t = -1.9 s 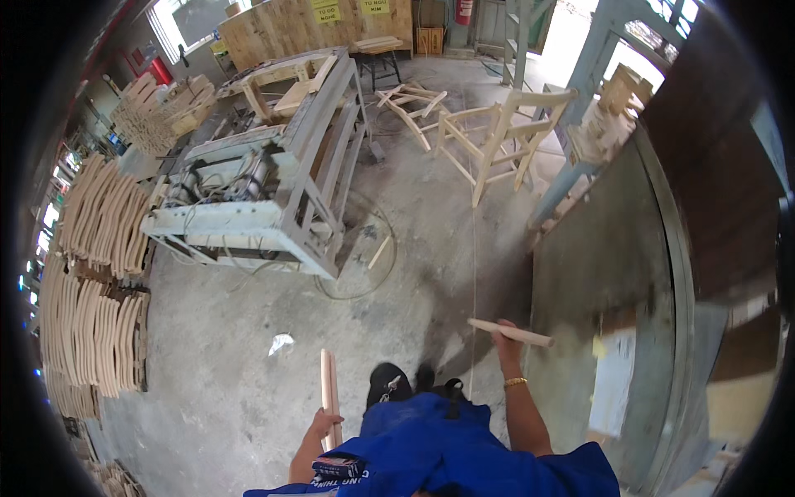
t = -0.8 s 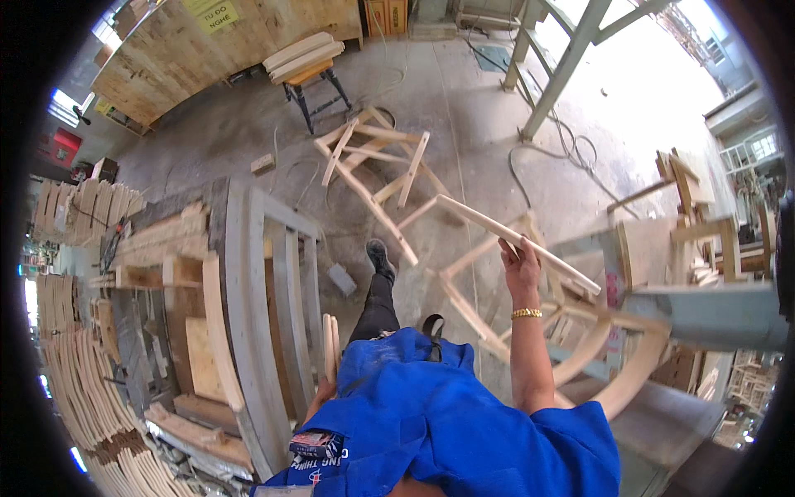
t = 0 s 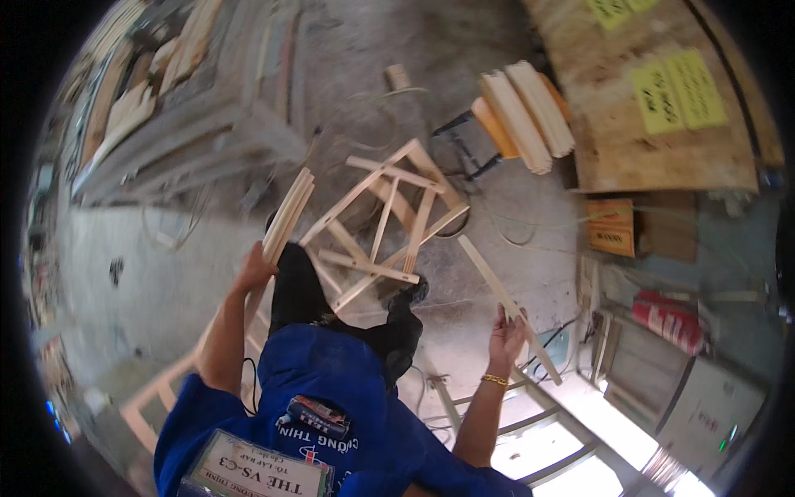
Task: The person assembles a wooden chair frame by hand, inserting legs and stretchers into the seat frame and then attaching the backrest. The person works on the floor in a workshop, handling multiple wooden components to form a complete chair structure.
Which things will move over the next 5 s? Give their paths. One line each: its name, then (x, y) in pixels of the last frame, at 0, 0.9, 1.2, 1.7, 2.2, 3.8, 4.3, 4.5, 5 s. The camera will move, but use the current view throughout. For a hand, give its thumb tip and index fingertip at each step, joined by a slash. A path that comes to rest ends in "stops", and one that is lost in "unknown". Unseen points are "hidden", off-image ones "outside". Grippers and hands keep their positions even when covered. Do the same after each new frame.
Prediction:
round wooden stretcher: (509, 307) (344, 288) (324, 303) (323, 316) (329, 369) (328, 360) stops
bunch of wooden stretchers: (276, 239) (345, 361) (330, 354) stops
round wooden stretcher: hidden hidden hidden hidden hidden (323, 351) (310, 333) (304, 313) (296, 304)
left hand: (277, 272)/(262, 246) (357, 368)/(347, 369) (341, 354)/(328, 358) (317, 348)/(302, 351) (337, 366)/(330, 363) (336, 347)/(329, 348) (321, 337)/(314, 333) (315, 335)/(306, 328) (297, 347)/(290, 344)
right hand: (519, 316)/(522, 305) (341, 301)/(336, 297) (327, 311)/(323, 311) (332, 330)/(328, 330) (340, 347)/(335, 342) (334, 324)/(322, 325) (311, 311)/(308, 310) (295, 288)/(291, 286) (307, 244)/(300, 248)

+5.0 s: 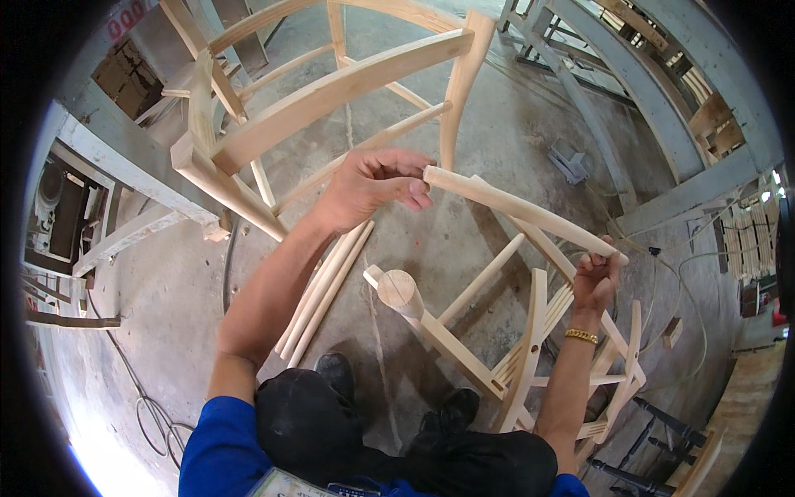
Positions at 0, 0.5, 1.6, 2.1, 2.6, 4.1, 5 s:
round wooden stretcher: (528, 211) (531, 218) (631, 175) (563, 159) (551, 167) (557, 174) (561, 145)
left hand: (421, 187)/(435, 164) (380, 200)/(385, 188) (410, 255)/(439, 253) (381, 268)/(435, 289) (620, 117)/(604, 112) (437, 334)/(418, 329) (425, 364)/(426, 346)
right hand: (620, 252)/(610, 236) (592, 237)/(591, 220) (615, 156)/(614, 172) (546, 146)/(547, 160) (543, 151)/(541, 165) (572, 124)/(569, 140) (608, 365)/(618, 363)

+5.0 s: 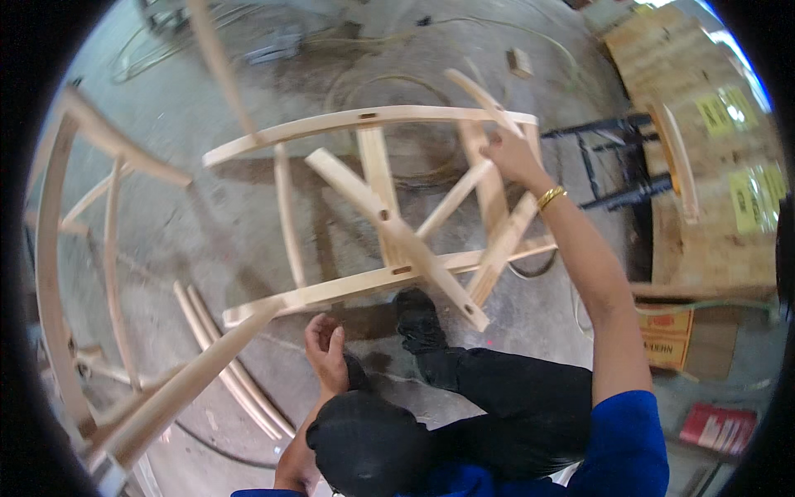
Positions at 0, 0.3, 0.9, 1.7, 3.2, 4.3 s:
grooved wooden seat rail: hidden hidden (676, 173) (678, 153) (482, 62) (414, 22)
chair front leg frame: (453, 201) (458, 187) (514, 181) (528, 189) stops
left hand: (337, 327)/(322, 313) (355, 252)/(347, 240) (408, 194)/(417, 203) (463, 264)/(457, 259) (418, 174)/(415, 162) (400, 178)/(381, 180)
right hand: (479, 147)/(488, 134) (511, 221)/(522, 219) (542, 204)/(550, 199) (679, 195)/(691, 191) (473, 85)/(463, 75) (372, 33)/(385, 30)

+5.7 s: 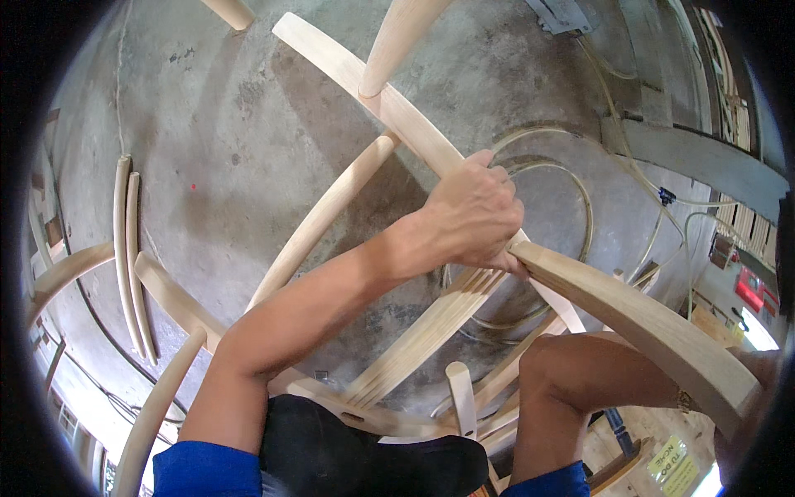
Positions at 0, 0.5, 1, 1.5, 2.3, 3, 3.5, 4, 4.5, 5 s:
grooved wooden seat rail: hidden hidden hidden (684, 373) (698, 362) stops
grooved wooden seat rail: hidden hidden hidden hidden (604, 486) (604, 481) outside (615, 455) (478, 472) (464, 475)
chair backrest frame: (429, 335) (422, 340) (419, 346) (434, 322) (417, 351) stops
left hand: (515, 276)/(490, 219) (504, 270)/(493, 228) (508, 276)/(495, 236) (532, 265)/(538, 229) (368, 273)/(397, 256) (348, 342)/(363, 320) (401, 403)/(427, 397) outside (457, 484)/outside (442, 463)/(470, 477)

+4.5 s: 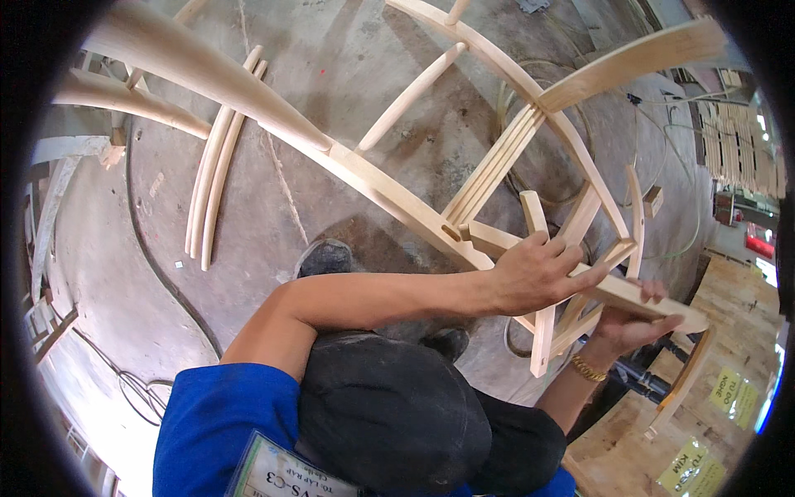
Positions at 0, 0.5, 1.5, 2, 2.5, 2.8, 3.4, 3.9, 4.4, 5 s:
grooved wooden seat rail: (584, 280) (574, 278) (521, 299) (532, 339) (546, 367) stops
chair front leg frame: (584, 283) (584, 283) (584, 283) (584, 283) (584, 283) (587, 271) (775, 308) hidden hidden hidden
left hand: (572, 282)/(608, 264) (548, 277)/(582, 257) (407, 235)/(411, 207) (406, 222)/(407, 207) (376, 213)/(399, 188) (369, 183)/(382, 163) unknown
right hand: (682, 319)/(660, 297) (673, 322)/(650, 296) (547, 475)/(572, 437) (543, 472)/(525, 452) (542, 313)/(570, 299) (526, 315)/(537, 315) (697, 477)/(713, 453) unknown

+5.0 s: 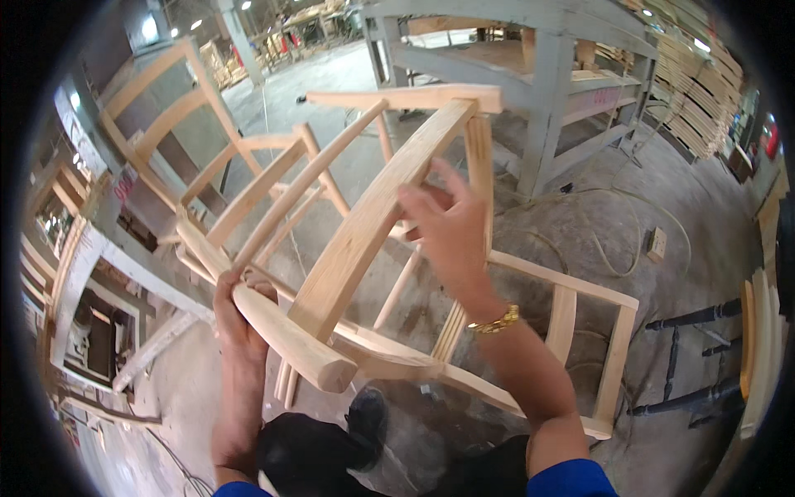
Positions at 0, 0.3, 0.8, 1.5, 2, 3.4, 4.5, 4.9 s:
round wooden stretcher: (283, 301) (283, 301) (283, 301) hidden hidden (300, 294) (301, 293) (307, 292)
grooved wooden seat rail: (391, 365) (391, 365) (391, 365) (391, 365) (390, 362) (337, 362) stops
chair front leg frame: (317, 186) (308, 200) (427, 179) (308, 150) (334, 147) (275, 168) (283, 170) (288, 165)
left hand: (236, 264)/(241, 271) (243, 251)/(261, 257) (255, 262)/(277, 257) (256, 284)/(283, 280) (358, 300)/(379, 318) (241, 274)/(248, 246) (238, 273)/(286, 260) (250, 273)/(286, 268)
right hand: (409, 186)/(428, 166) (441, 360)/(457, 265) (358, 353)/(414, 266) (270, 305)/(298, 226) (266, 323)/(312, 241) (220, 257)/(232, 220) (209, 254)/(225, 215) (212, 243)/(229, 211)

